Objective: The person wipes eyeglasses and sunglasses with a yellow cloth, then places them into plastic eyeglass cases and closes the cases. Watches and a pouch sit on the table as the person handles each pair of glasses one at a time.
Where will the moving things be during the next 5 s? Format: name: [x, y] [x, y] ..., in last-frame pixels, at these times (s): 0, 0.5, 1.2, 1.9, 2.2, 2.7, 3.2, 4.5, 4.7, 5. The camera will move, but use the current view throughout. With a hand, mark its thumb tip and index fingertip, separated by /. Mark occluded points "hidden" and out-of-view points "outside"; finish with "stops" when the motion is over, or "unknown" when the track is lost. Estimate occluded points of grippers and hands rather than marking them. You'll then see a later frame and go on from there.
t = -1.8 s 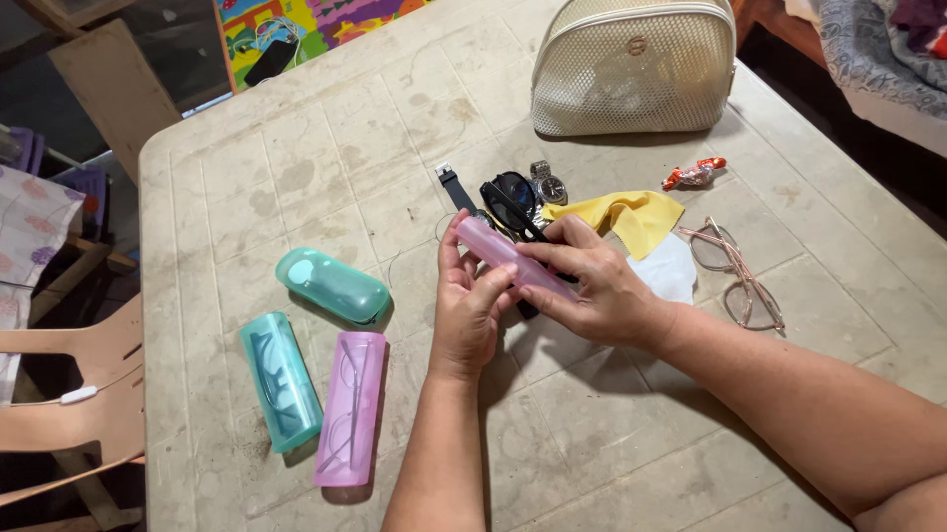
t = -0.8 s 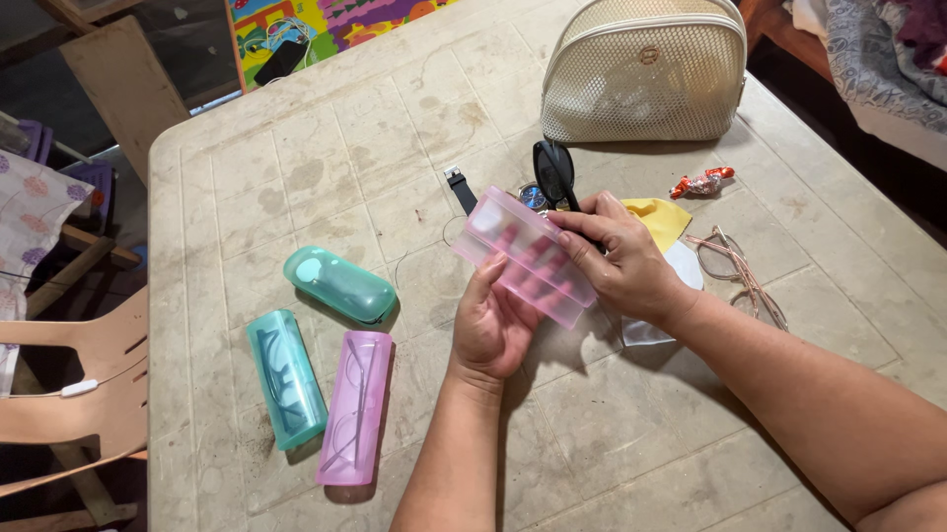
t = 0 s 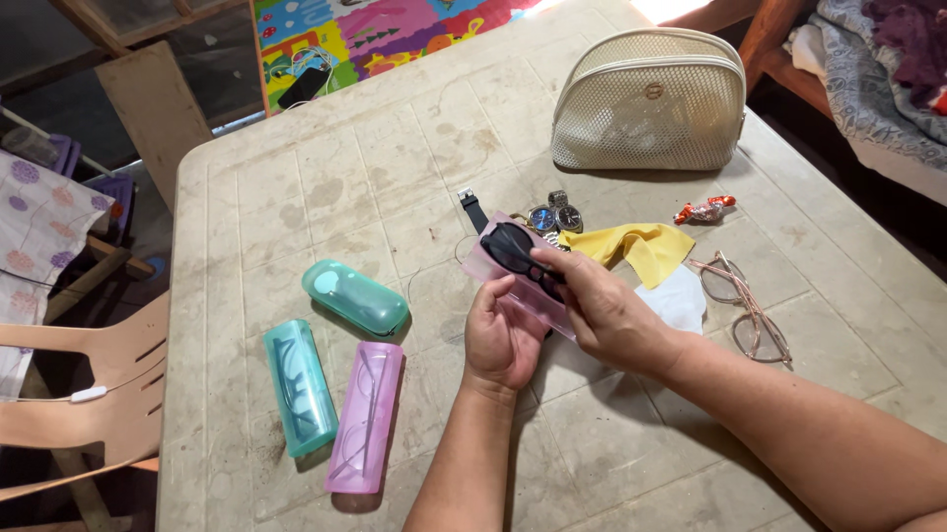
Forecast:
pale pink translucent glasses case: [518, 278] [519, 278] [530, 281] [499, 269] [508, 267] [507, 268] [477, 278] [460, 252] stops
black sunglasses: [525, 257] [524, 257] [527, 259] [503, 262] [507, 266] [506, 267] hidden hidden hidden hidden
bright pink translucent glasses case: [364, 417] [364, 417] [364, 417] [364, 417] [364, 417] [364, 417] [364, 417] [364, 417] [384, 409] [470, 350]
yellow cleaning cloth: [636, 247] [636, 247] [636, 247] [636, 247] [636, 247] [636, 247] hidden [618, 249] [624, 214] [589, 299]
left hand: [507, 280]/[527, 254] [514, 276]/[532, 246] [496, 265]/[525, 246] [481, 265]/[495, 244] [509, 267]/[506, 252] [508, 265]/[507, 254] [476, 261]/[446, 245] [386, 365]/[338, 339] [405, 402]/[337, 352] [493, 334]/[430, 301]
right hand: [566, 294]/[538, 253] [556, 305]/[538, 249] [555, 296]/[541, 268] [554, 287]/[542, 269] [536, 305]/[529, 269] [534, 308]/[528, 271] [568, 249]/[559, 234] [623, 224]/[630, 220] [639, 205]/[642, 203] [587, 265]/[582, 257]

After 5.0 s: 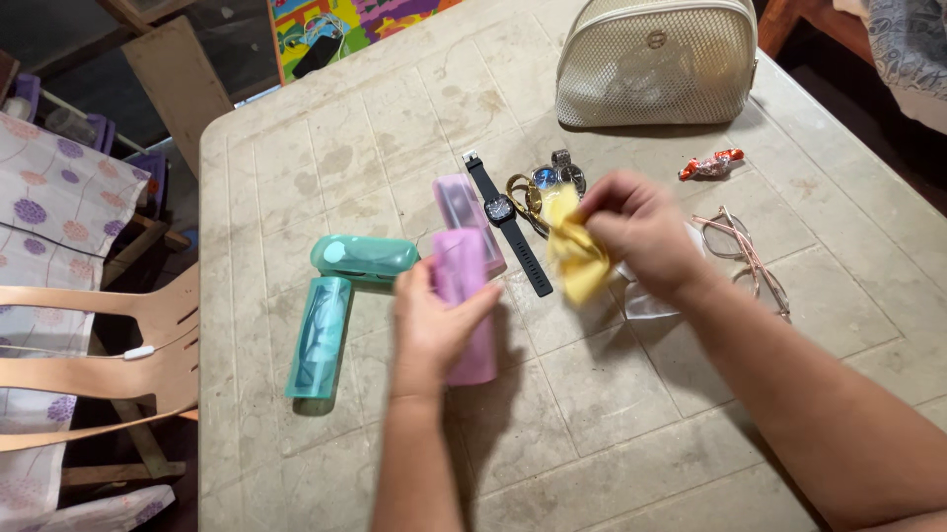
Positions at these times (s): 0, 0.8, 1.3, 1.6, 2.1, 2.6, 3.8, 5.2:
bright pink translucent glasses case: [465, 303] [502, 279] [502, 279] [507, 286] [510, 293] [512, 276] [539, 299] [411, 354]
silver wire-frame eyeglasses: hidden hidden hidden hidden hidden [533, 278] [542, 280] [504, 271]
yellow cleaning cloth: [576, 248] [580, 330] [576, 343] [577, 346] [583, 355] [589, 292] [601, 333] [641, 284]
left hand: [494, 293]/[434, 262] [509, 267]/[491, 239] [500, 280]/[490, 243] [496, 302]/[503, 245] [502, 310]/[516, 253] [486, 299]/[481, 234] [520, 294]/[489, 243] [459, 258]/[462, 244]
right hand: [584, 221]/[579, 213] [538, 306]/[525, 272] [526, 332]/[518, 273] [517, 344]/[519, 263] [523, 343]/[514, 271] [555, 270]/[555, 237] [557, 278]/[559, 270] [619, 266]/[600, 262]

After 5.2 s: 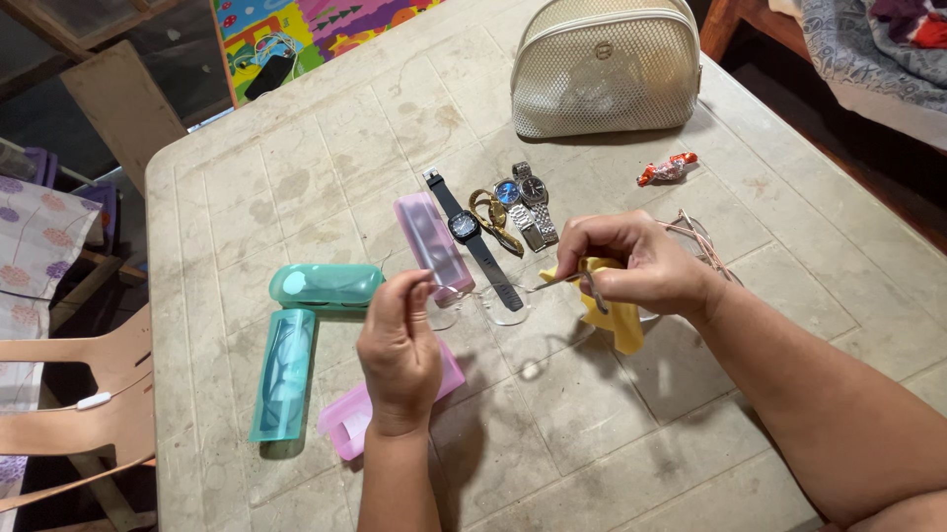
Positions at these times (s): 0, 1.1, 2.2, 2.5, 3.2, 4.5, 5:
silver wire-frame eyeglasses: [473, 297] [550, 332] [565, 348] [561, 349] [533, 334] stops
yellow cleaning cloth: [611, 306] [522, 294] [560, 313] [560, 314] [548, 331] [547, 347] [545, 354]
left hand: [426, 286]/[427, 273] [497, 272]/[511, 254] [528, 280]/[543, 272] [530, 282]/[543, 271] [475, 261]/[490, 252] [471, 265]/[478, 251] [479, 266]/[488, 251]
right hand: [589, 283]/[570, 280] [535, 294]/[541, 269] [532, 302]/[523, 307] [535, 306]/[516, 300] [553, 335]/[534, 342] [544, 321]/[532, 278] [540, 338]/[507, 308]

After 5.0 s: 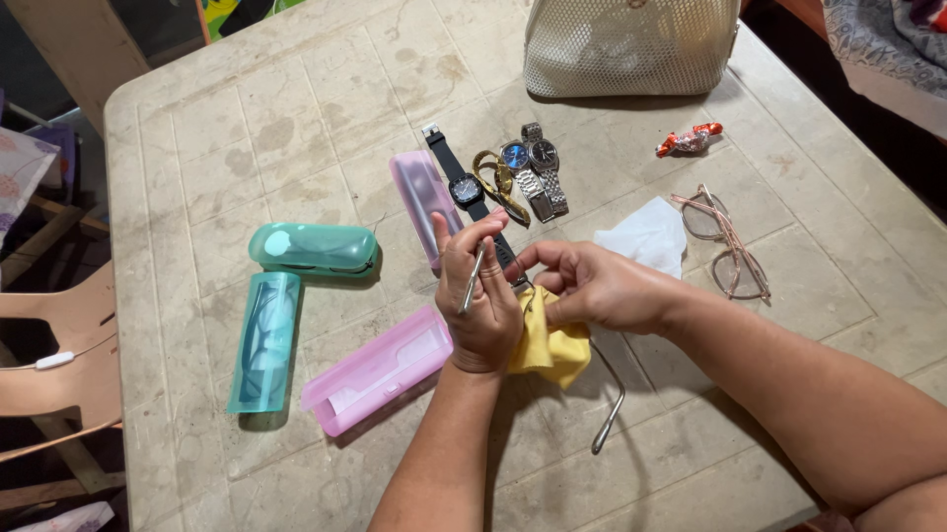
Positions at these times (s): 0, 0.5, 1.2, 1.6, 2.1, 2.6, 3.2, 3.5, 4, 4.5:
silver wire-frame eyeglasses: [545, 310] [542, 306] [524, 301] [556, 316] [578, 319] [566, 324] [569, 309] [571, 305] [556, 284] [525, 262]
yellow cleaning cloth: [549, 337] [548, 342] [539, 279] [543, 274] [569, 306] [557, 289] [556, 268] [558, 267] [546, 232] [565, 237]
left hand: [486, 242]/[497, 226] [484, 242]/[495, 227] [452, 233]/[469, 222] [511, 247]/[524, 232] [544, 270]/[559, 245] [533, 251]/[546, 235] [535, 249]/[539, 232] [545, 251]/[551, 230] [514, 238]/[513, 211] [459, 222]/[460, 205]
right hand: [545, 320]/[510, 287] [540, 324]/[507, 291] [549, 240]/[529, 226] [544, 249]/[517, 222] [547, 275]/[520, 237] [546, 266]/[523, 226] [547, 253]/[560, 201] [552, 252]/[546, 224] [565, 216]/[551, 212] [598, 213]/[563, 160]

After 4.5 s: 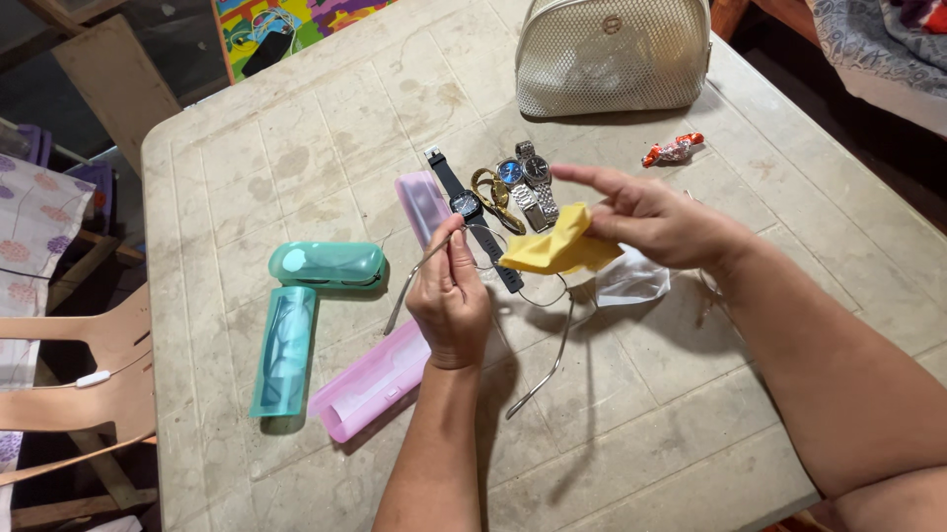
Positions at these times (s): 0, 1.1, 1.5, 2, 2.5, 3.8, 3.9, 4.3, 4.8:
silver wire-frame eyeglasses: [519, 272] [522, 260] [528, 251] [528, 271] [515, 284] [558, 327] [552, 328] [520, 314] [438, 273]
yellow cleaning cloth: [559, 247] [553, 268] [559, 260] [568, 286] [600, 245] [554, 294] [551, 297] [547, 262] [587, 221]
left hand: [455, 236]/[455, 220] [467, 237]/[462, 219] [465, 236]/[465, 222] [465, 237]/[468, 230] [447, 240]/[451, 230] [548, 265]/[544, 249] [543, 263]/[540, 248] [468, 248]/[480, 237] [442, 219]/[451, 210]
right hand: [590, 223]/[555, 173] [558, 262]/[533, 222] [554, 238]/[538, 219] [575, 277]/[564, 271] [623, 188]/[613, 194] [541, 283]/[526, 247] [539, 281]/[523, 247] [567, 232]/[549, 200] [616, 173]/[605, 171]

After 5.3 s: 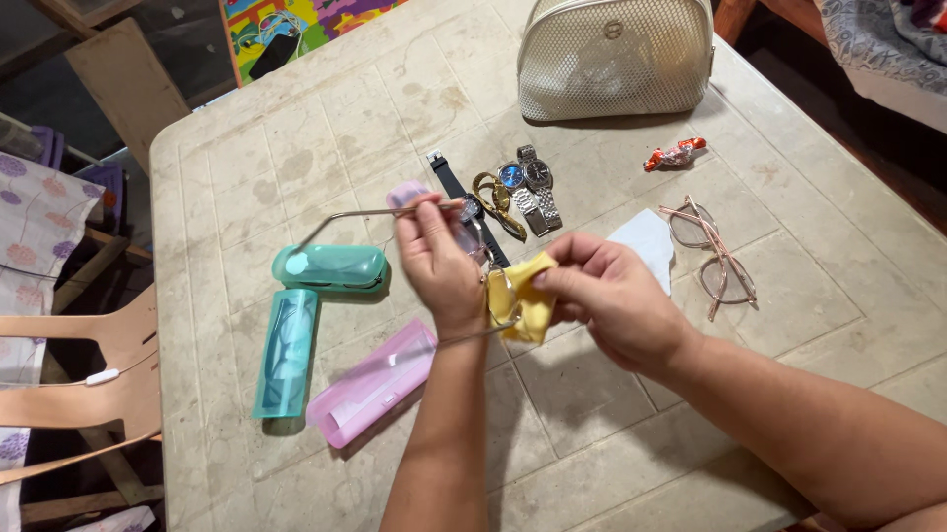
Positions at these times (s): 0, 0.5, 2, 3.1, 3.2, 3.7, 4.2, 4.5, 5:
silver wire-frame eyeglasses: [487, 275] [507, 287] [555, 303] [547, 289] [535, 282] [525, 287] [430, 247] [414, 222] [425, 229]
yellow cleaning cloth: [522, 297] [522, 308] [560, 293] [554, 274] [548, 274] [543, 314] [585, 228] [586, 185] [580, 189]
left hand: [422, 205]/[437, 195] [454, 215]/[459, 206] [542, 248]/[537, 228] [527, 233]/[531, 223] [493, 227]/[501, 216] [492, 231]/[499, 216] [398, 173]/[417, 162] [435, 156]/[441, 139] [445, 172]/[448, 155]
right hand: [546, 270]/[537, 270] [527, 306]/[530, 270] [547, 273]/[529, 237] [542, 262]/[523, 212] [539, 260]/[522, 219] [525, 307]/[506, 259] [591, 191]/[572, 169] [606, 181]/[601, 152] [603, 182]/[586, 178]

